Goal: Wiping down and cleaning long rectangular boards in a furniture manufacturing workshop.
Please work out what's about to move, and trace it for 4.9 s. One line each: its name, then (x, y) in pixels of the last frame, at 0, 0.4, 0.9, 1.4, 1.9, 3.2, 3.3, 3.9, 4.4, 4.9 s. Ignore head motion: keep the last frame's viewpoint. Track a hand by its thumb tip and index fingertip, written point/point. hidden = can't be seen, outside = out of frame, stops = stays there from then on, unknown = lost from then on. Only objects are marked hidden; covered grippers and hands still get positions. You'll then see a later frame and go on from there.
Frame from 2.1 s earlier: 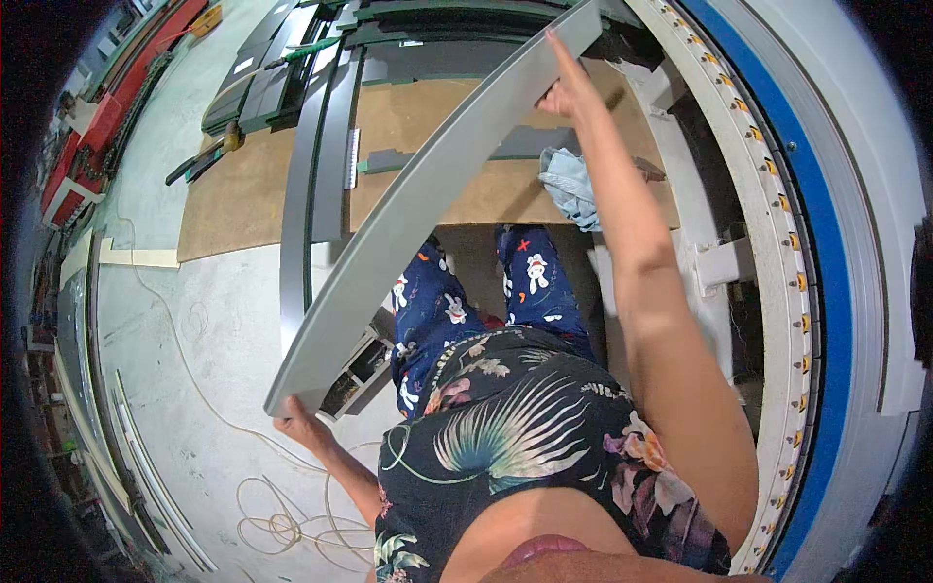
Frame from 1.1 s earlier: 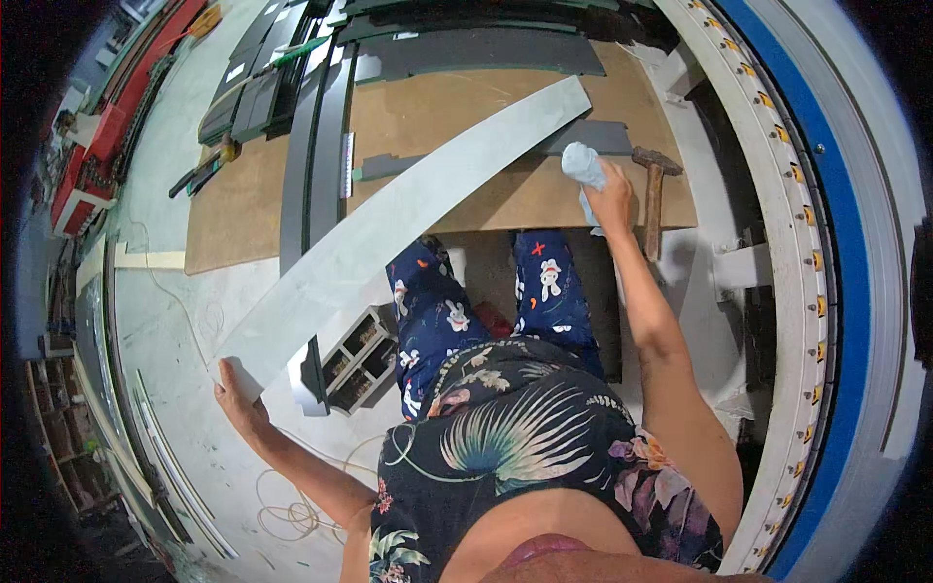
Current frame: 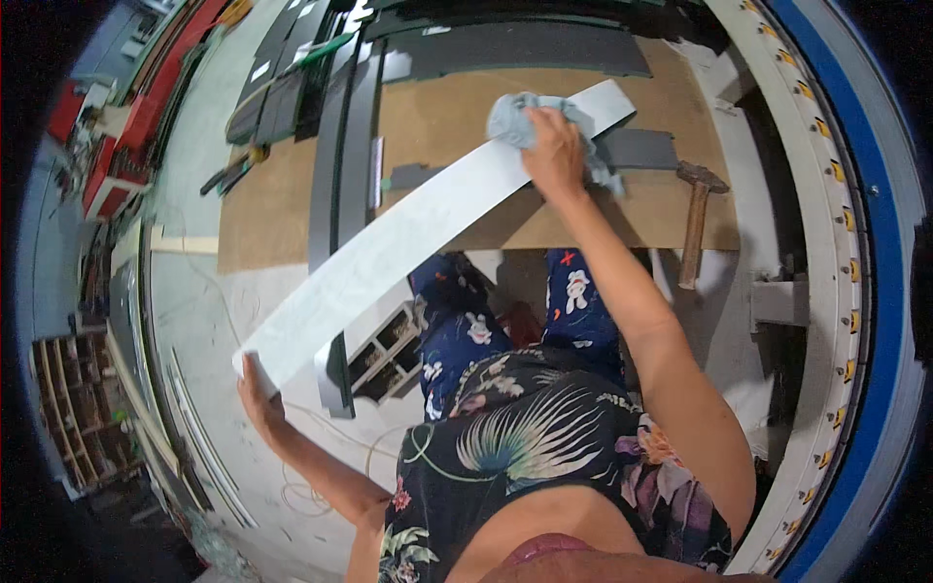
long narrow white board: (423, 222) (421, 224) (419, 229) (425, 225) (445, 206) (459, 238) (455, 242) (458, 239) (493, 241) (523, 213)
light blue cloth: (525, 124) (327, 309) (323, 330) (656, 133) (631, 112) (540, 177) (538, 178) (519, 188) (363, 354) (414, 302)
left hand: (243, 358)/(254, 356) (230, 381)/(253, 357) (242, 374)/(268, 341) (275, 348)/(268, 335) (276, 349)/(271, 336) (323, 352)/(301, 342) (318, 359)/(299, 351) (342, 351)/(357, 342) (400, 356)/(404, 336) (395, 367)/(389, 340)
right hand: (530, 147)/(528, 114) (301, 342)/(282, 326) (301, 350)/(287, 339) (609, 102)/(625, 86) (608, 115)/(599, 89) (599, 173)/(602, 145) (600, 172)/(603, 145) (593, 162)/(602, 133) (426, 347)/(385, 328) (414, 353)/(381, 330)

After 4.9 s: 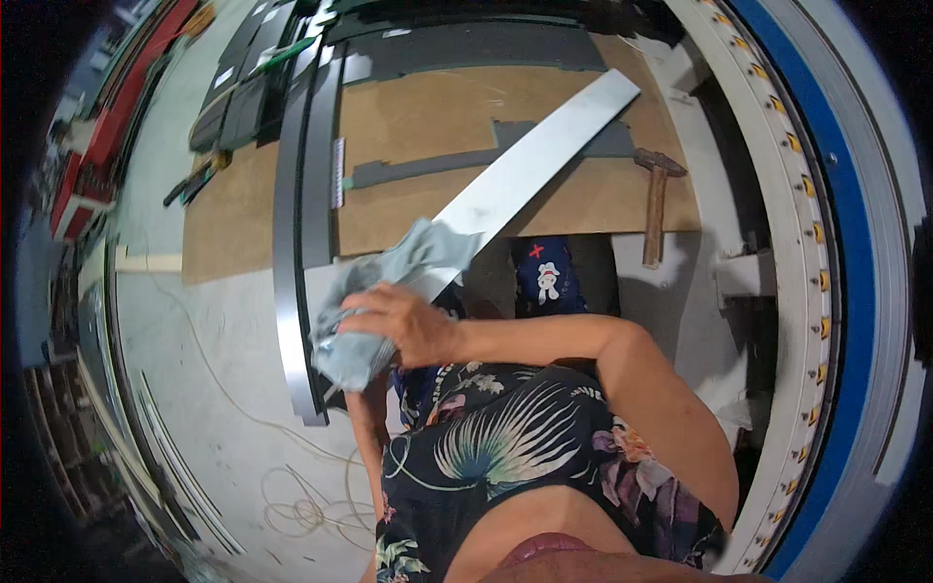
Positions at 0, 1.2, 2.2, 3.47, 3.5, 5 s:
long narrow white board: (488, 204) (474, 210) (460, 219) (467, 204) (463, 207) (460, 193)
light blue cloth: (386, 289) (266, 181) (500, 168) (620, 86) (612, 83) (564, 179)
left hand: (368, 364)/(360, 338) (362, 365)/(367, 349) (358, 358)/(361, 340) (321, 370)/(320, 347) (322, 366)/(320, 344) (315, 337)/(327, 312)
right hand: (388, 345)/(353, 322) (284, 181)/(282, 127) (489, 209)/(513, 144) (614, 95)/(625, 86) (618, 95)/(629, 85) (581, 175)/(597, 155)

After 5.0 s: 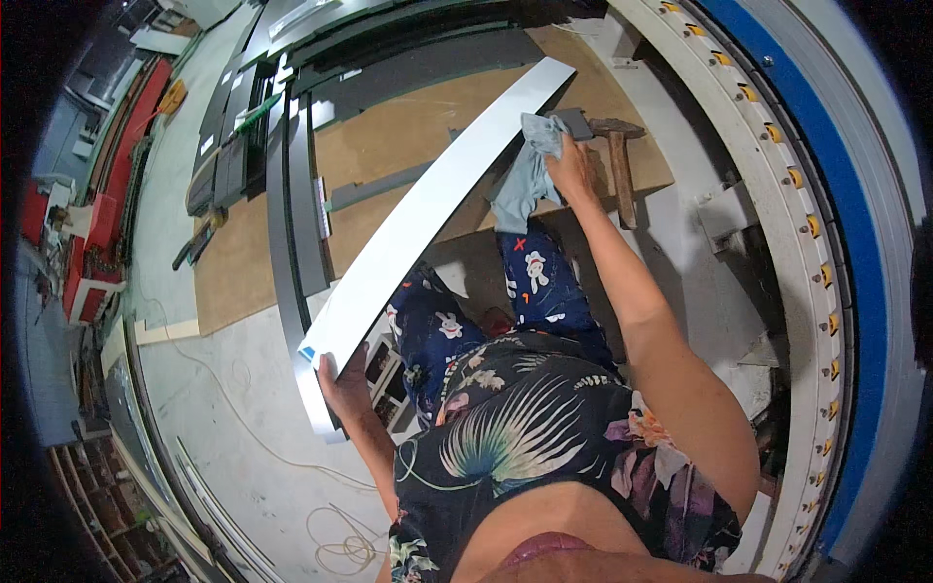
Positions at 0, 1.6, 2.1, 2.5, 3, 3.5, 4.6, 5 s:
long narrow white board: (430, 201) (286, 138) (683, 222) (798, 358) (695, 281) (682, 283) (687, 325) (695, 375)
left hand: (320, 358)/(330, 335) (298, 424)/(314, 404) (467, 271)/(516, 273) (484, 262)/(519, 263) (479, 268)/(506, 265) (470, 268)/(493, 266) stops

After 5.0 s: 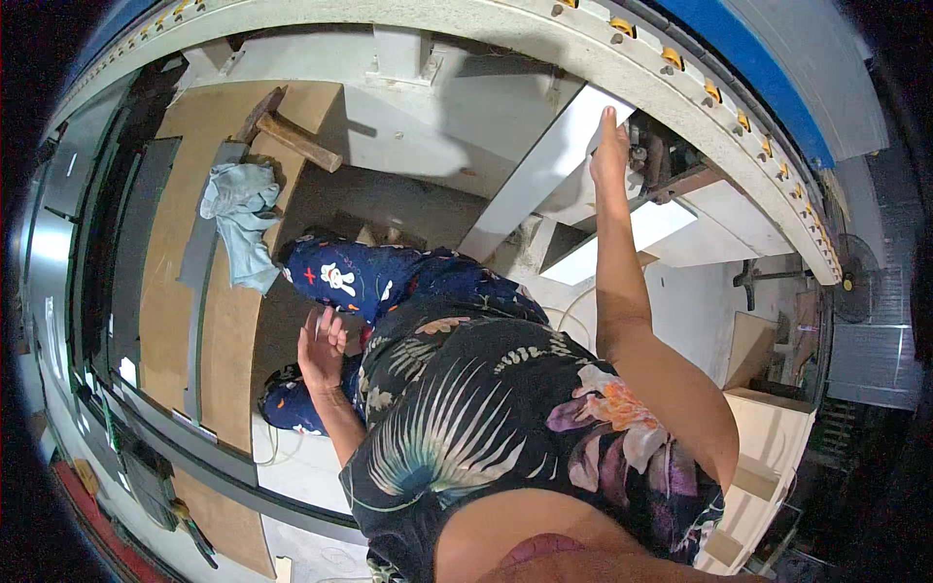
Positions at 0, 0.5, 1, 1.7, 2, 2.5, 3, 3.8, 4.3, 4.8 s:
long narrow white board: (542, 172) (580, 199) (629, 268) (654, 282) (648, 274) stops
wide white board with green edge: (630, 238) (630, 238) (630, 238) (630, 238) (630, 238) (620, 233) (606, 234) (598, 247) (548, 261) (500, 249)
left hand: (300, 330)/(315, 310) (301, 330)/(316, 311) (302, 333)/(317, 316) (303, 338)/(317, 326) (301, 337)/(314, 326) (302, 340)/(313, 328) (303, 339)/(314, 325) (308, 332)/(317, 319) (314, 327)/(322, 317) (326, 317)/(320, 306)
right hand: (608, 108)/(599, 109) (612, 152)/(608, 155) (681, 234)/(667, 231) (724, 245)/(707, 245) (714, 228)/(709, 229) (653, 220)/(672, 214) (634, 209)/(658, 201) (646, 237)/(650, 217) (576, 236)/(576, 218) (554, 186)/(555, 167)

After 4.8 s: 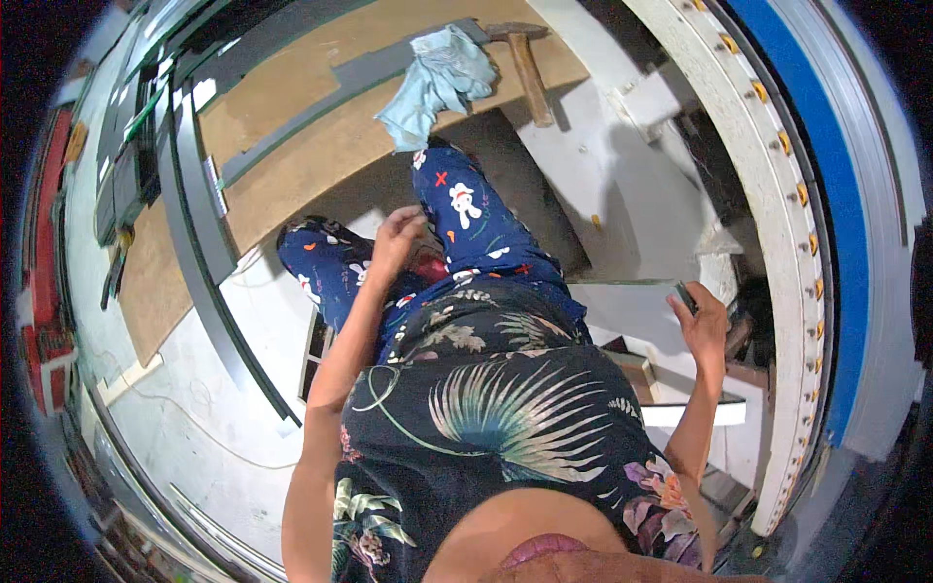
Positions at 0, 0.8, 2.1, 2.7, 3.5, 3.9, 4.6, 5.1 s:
light blue cloth: (437, 82) (437, 82) (437, 82) (444, 84) (458, 66) (191, 231) (404, 15) (247, 212)
wide white board with green edge: (634, 309) (594, 120) (314, 306) (325, 284) (326, 300) (308, 318) (274, 305) (269, 329)
left hand: (421, 221)/(421, 208) (571, 167)/(550, 128) (281, 489)/(279, 474) (286, 495)/(278, 483) (281, 507)/(278, 495) (262, 522)/(267, 504) (230, 527)/(242, 511) (236, 534)/(261, 524)
right hand: (677, 300)/(689, 288) (653, 127)/(681, 9) (271, 312)/(268, 258) (443, 98)/(455, 36) (466, 86)/(465, 36) (257, 216)/(186, 195) (415, 35)/outside (292, 209)/(252, 203)

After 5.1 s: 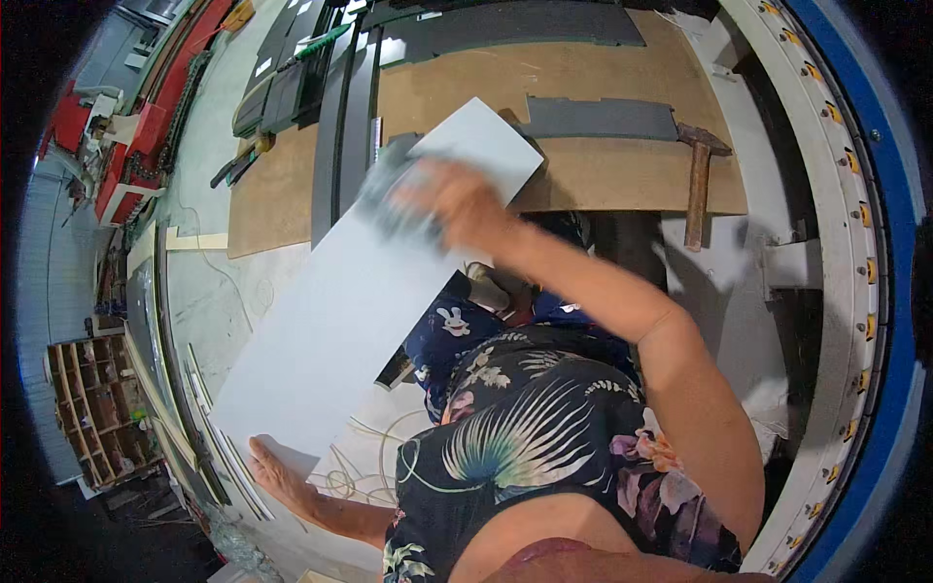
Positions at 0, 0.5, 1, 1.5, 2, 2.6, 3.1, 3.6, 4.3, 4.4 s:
light blue cloth: (397, 197) (328, 305) (341, 239) (285, 391) (546, 148) (546, 233) (542, 306) (565, 260) (571, 251) (569, 261)
wide white board with green edge: (364, 291) (378, 262) (340, 297) (340, 290) (346, 288) (412, 384) (427, 329) (463, 271) (449, 253) (449, 254)
left hand: (245, 440)/(270, 442) (239, 437)/(260, 436) (246, 424)/(238, 414) (216, 451)/(241, 408) (232, 408)/(226, 406) (278, 512)/(248, 492) (289, 465)/(283, 428) (342, 417)/(339, 393) (337, 358)/(333, 328) (337, 356)/(332, 325)
right hand: (439, 216)/(406, 196) (351, 318)/(318, 317) (384, 248)/(348, 209) (335, 392)/(286, 388) (551, 157)/(558, 128) (569, 234)/(554, 239) (543, 261)/(521, 263) (561, 211)/(545, 212) (579, 223)/(568, 221) (578, 233)/(566, 229)

